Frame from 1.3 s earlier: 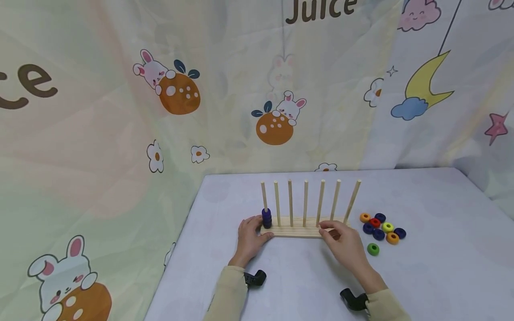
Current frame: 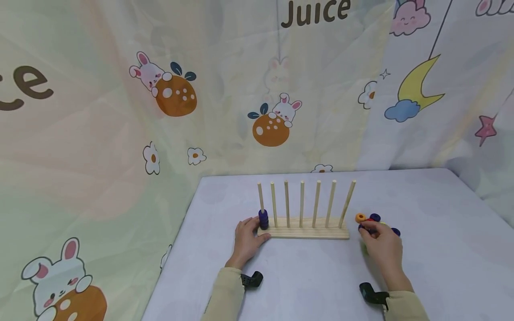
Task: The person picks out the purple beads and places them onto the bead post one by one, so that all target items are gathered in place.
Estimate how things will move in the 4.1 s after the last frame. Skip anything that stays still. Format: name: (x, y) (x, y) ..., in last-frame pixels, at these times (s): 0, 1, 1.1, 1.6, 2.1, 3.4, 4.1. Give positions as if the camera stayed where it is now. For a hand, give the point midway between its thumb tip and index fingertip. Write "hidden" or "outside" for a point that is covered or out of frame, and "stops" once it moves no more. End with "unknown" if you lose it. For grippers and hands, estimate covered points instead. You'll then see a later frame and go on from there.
purple bead: hidden (373, 233) (373, 234) (372, 235) (374, 231) (339, 232) (324, 235)
right hand: (366, 229) (379, 235) (379, 235) (378, 237) (377, 234) (340, 233) (326, 237)

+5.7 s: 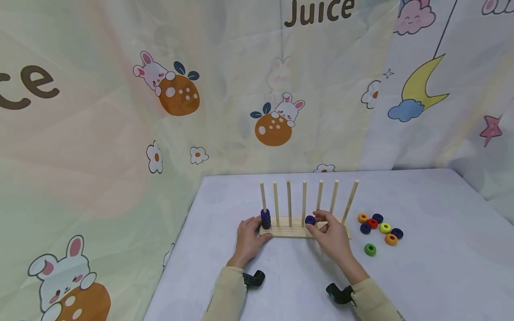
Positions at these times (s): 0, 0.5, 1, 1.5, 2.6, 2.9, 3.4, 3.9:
purple bead: (310, 220) (305, 218) (301, 212) (300, 207) (291, 203) (288, 201) (286, 197) (282, 193)
right hand: (312, 221) (306, 221) (303, 214) (301, 210) (292, 206) (290, 203) (288, 199) (284, 194)

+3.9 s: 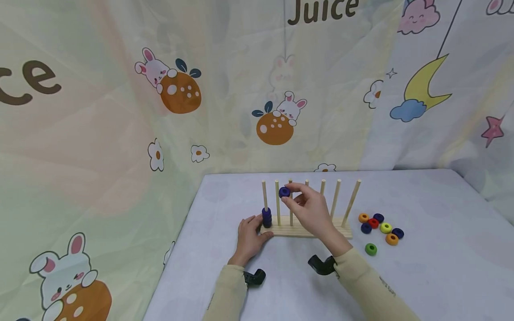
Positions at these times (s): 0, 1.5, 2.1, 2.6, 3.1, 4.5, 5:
purple bead: (284, 192) (267, 176) (264, 178) (264, 182) (264, 185) (266, 207) (266, 207)
right hand: (285, 194) (268, 176) (265, 178) (265, 183) (266, 184) (282, 207) (294, 220)

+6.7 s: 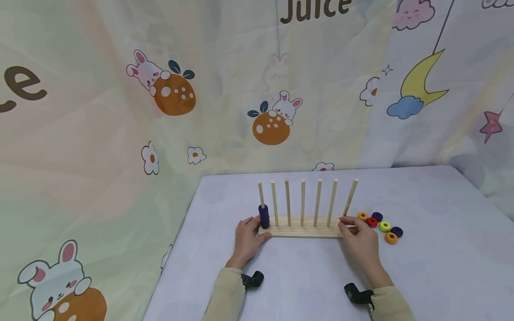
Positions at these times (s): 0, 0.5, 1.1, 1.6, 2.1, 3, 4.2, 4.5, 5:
purple bead: (363, 227) (363, 227) (363, 227) (363, 227) (357, 228) (354, 221) (328, 227) (323, 229) (312, 231)
right hand: (344, 223) (364, 222) (371, 227) (368, 227) (362, 229) (359, 221) (330, 228) (326, 230) (315, 232)

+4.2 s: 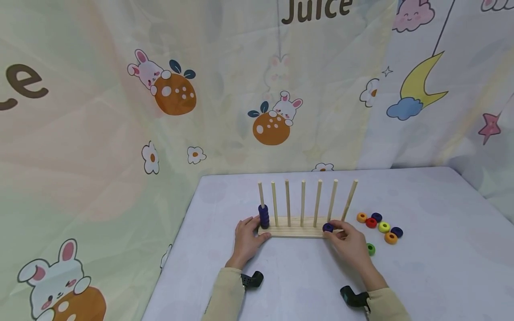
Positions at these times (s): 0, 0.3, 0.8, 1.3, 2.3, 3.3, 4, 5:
purple bead: (328, 227) (323, 229) (313, 231) (302, 225) (286, 216) (278, 202) (274, 192) (266, 180)
right hand: (330, 228) (326, 230) (315, 233) (303, 226) (287, 217) (279, 203) (275, 193) (267, 180)

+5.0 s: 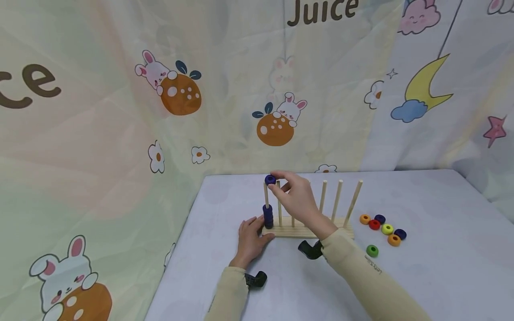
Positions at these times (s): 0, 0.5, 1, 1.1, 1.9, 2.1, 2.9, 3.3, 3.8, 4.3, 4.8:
purple bead: (270, 180) (266, 179) (265, 185) (265, 185) (267, 204) stops
right hand: (271, 181) (268, 179) (266, 185) (266, 185) (266, 186) (268, 184) (285, 202) (291, 215) (303, 222) (317, 226) (334, 225)

